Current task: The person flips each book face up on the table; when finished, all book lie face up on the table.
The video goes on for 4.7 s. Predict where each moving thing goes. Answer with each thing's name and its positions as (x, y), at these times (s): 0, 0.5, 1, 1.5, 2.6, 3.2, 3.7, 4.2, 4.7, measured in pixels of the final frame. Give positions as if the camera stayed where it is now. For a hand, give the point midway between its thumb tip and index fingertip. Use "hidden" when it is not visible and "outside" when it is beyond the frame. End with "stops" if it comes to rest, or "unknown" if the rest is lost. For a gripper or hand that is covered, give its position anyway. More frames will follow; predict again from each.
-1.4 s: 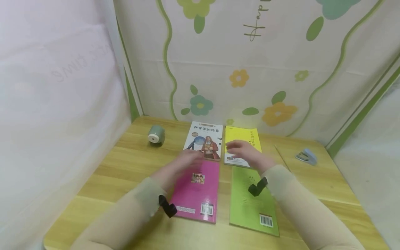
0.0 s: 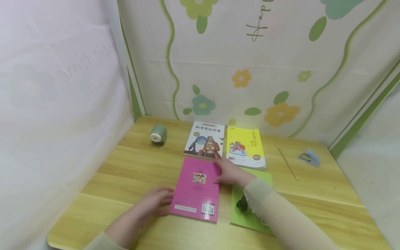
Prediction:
left hand: (172, 194) (171, 202) (173, 200) (172, 199) (178, 200) (176, 200) (177, 199) (177, 195) (179, 194)
right hand: (212, 173) (212, 173) (211, 173) (211, 173) (212, 173) (213, 170) (221, 162) (223, 156) (225, 152)

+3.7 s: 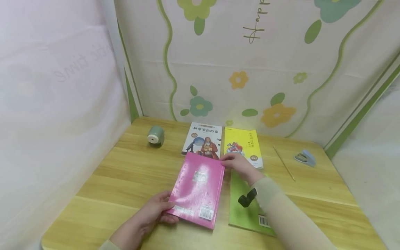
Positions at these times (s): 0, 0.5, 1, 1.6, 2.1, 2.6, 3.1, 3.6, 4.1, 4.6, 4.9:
pink book: (198, 189) (199, 185) (200, 185) (200, 184) (201, 180) (200, 182) (198, 177) (201, 187) (204, 196) (204, 200) (203, 200)
left hand: (175, 200) (175, 196) (177, 195) (177, 196) (179, 200) (181, 203) (184, 199) (182, 196) (170, 184) (184, 194) (187, 192)
right hand: (219, 163) (220, 157) (223, 153) (223, 156) (222, 154) (221, 154) (221, 150) (219, 154) (217, 159) (213, 163) (212, 164)

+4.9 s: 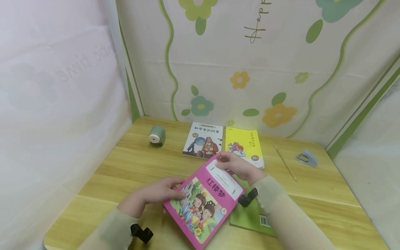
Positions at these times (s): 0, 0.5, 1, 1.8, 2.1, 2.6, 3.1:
pink book: (204, 200) (204, 195) (195, 178) (194, 181) (195, 185) (193, 187) hidden
left hand: (188, 192) (186, 185) (179, 175) (177, 186) (176, 191) (174, 196) unknown
right hand: (213, 163) (217, 162) (223, 162) (218, 160) (217, 162) (215, 165) unknown

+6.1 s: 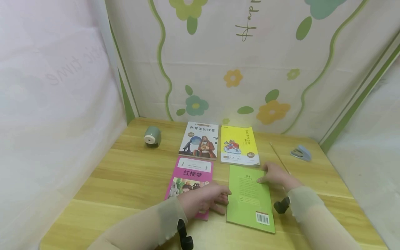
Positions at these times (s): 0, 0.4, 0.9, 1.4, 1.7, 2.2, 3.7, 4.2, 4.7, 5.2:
green book: (249, 197) (249, 197) (250, 196) (252, 189) (251, 181) (250, 177) (248, 172) (247, 172) (247, 170) (250, 178)
left hand: (230, 197) (230, 197) (231, 196) (232, 197) (229, 194) (229, 187) (227, 183) (230, 190) (234, 190) (234, 188)
right hand: (261, 178) (261, 176) (260, 171) (264, 166) (268, 161) (267, 156) (269, 151) (268, 153) stops

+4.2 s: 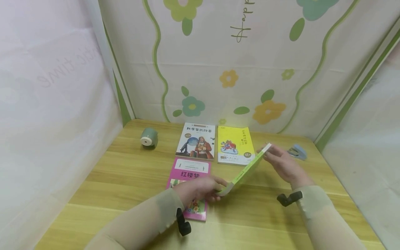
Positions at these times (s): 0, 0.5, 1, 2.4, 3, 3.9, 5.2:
green book: (244, 172) (244, 170) (248, 178) (248, 194) (243, 184) (242, 189) (241, 194)
left hand: (227, 190) (232, 190) (232, 188) (229, 191) (224, 184) (228, 198) unknown
right hand: (264, 153) (265, 151) (264, 153) (254, 166) (266, 171) (264, 166) unknown

